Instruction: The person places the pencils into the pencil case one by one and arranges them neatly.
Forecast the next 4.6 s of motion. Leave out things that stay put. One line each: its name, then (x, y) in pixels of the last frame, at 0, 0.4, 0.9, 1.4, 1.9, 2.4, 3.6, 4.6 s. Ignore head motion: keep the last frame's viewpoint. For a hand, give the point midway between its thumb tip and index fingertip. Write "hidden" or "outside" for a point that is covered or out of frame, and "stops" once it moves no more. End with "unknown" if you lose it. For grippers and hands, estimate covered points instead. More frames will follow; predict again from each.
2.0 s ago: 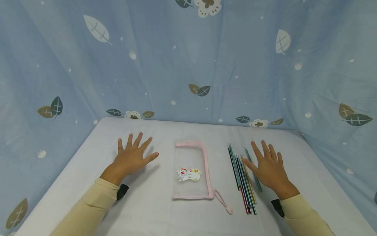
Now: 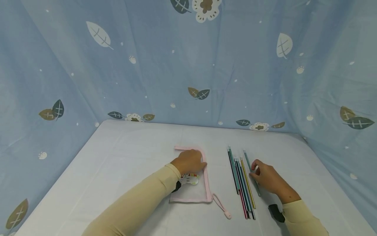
clear mesh pencil case with pink trim: (191, 175) (191, 178) (190, 182) (191, 181) (192, 181) (192, 181) (195, 184) (198, 185)
light teal pencil: (253, 172) (252, 173) (251, 174) (252, 173) (250, 169) (237, 159) (218, 159) (214, 166)
left hand: (201, 167) (202, 171) (201, 174) (196, 174) (192, 174) (193, 175) (198, 176) (201, 176)
right hand: (251, 175) (249, 175) (248, 176) (249, 175) (250, 169) (237, 162) (215, 162) (217, 157)

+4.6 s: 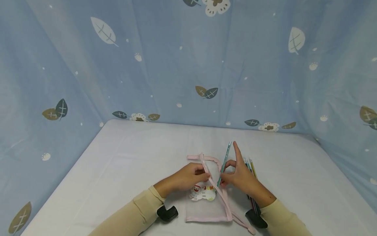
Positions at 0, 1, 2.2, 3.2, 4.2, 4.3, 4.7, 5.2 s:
light teal pencil: (224, 167) (223, 169) (221, 179) (216, 174) (210, 177) (210, 179) (207, 186) (207, 187)
left hand: (210, 178) (211, 178) (203, 176) (199, 179) stops
right hand: (226, 158) (226, 159) (221, 166) (215, 160) (212, 162) (210, 163) (206, 167) (204, 169)

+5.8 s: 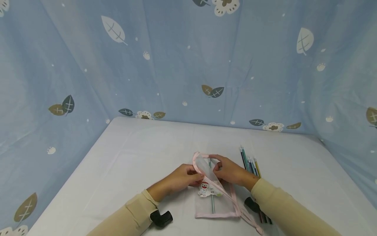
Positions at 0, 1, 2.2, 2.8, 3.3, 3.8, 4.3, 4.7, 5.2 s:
yellow pencil: (262, 182) (262, 182) (262, 182) (262, 182) (265, 186) (266, 185) (268, 186) (270, 183) (269, 176)
right hand: (209, 166) (236, 158) (257, 157) (255, 166) (257, 167) (258, 167) (259, 166) (260, 162) (262, 154)

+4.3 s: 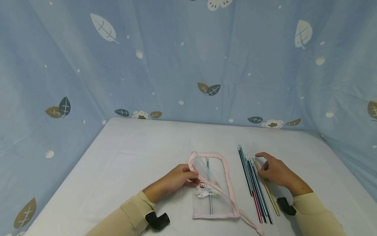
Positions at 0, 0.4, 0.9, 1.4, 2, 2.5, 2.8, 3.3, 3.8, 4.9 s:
yellow pencil: (267, 186) (268, 183) (267, 176) (259, 167) (241, 163) (232, 161) (229, 163) (226, 166) (224, 171) (221, 183)
right hand: (258, 165) (259, 161) (260, 153) (260, 142) (244, 137) (237, 139) (233, 142) (229, 146) (226, 150) (219, 161)

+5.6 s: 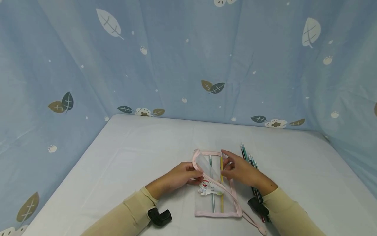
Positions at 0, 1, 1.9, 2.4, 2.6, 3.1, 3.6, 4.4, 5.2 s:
right hand: (220, 162) (213, 165) (223, 161) (244, 154) (249, 153) (255, 156) (256, 162) stops

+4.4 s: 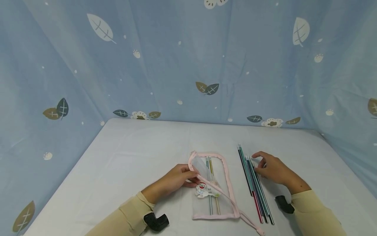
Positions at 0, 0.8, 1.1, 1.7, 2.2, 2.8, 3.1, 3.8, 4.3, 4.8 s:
dark navy striped pencil: (263, 192) (262, 191) (262, 191) (270, 189) (270, 185) (264, 180) (259, 177) (244, 169) (240, 171) (237, 174)
right hand: (254, 165) (254, 165) (254, 165) (256, 164) (256, 158) (255, 153) (254, 147) (251, 142) (245, 146) (242, 148)

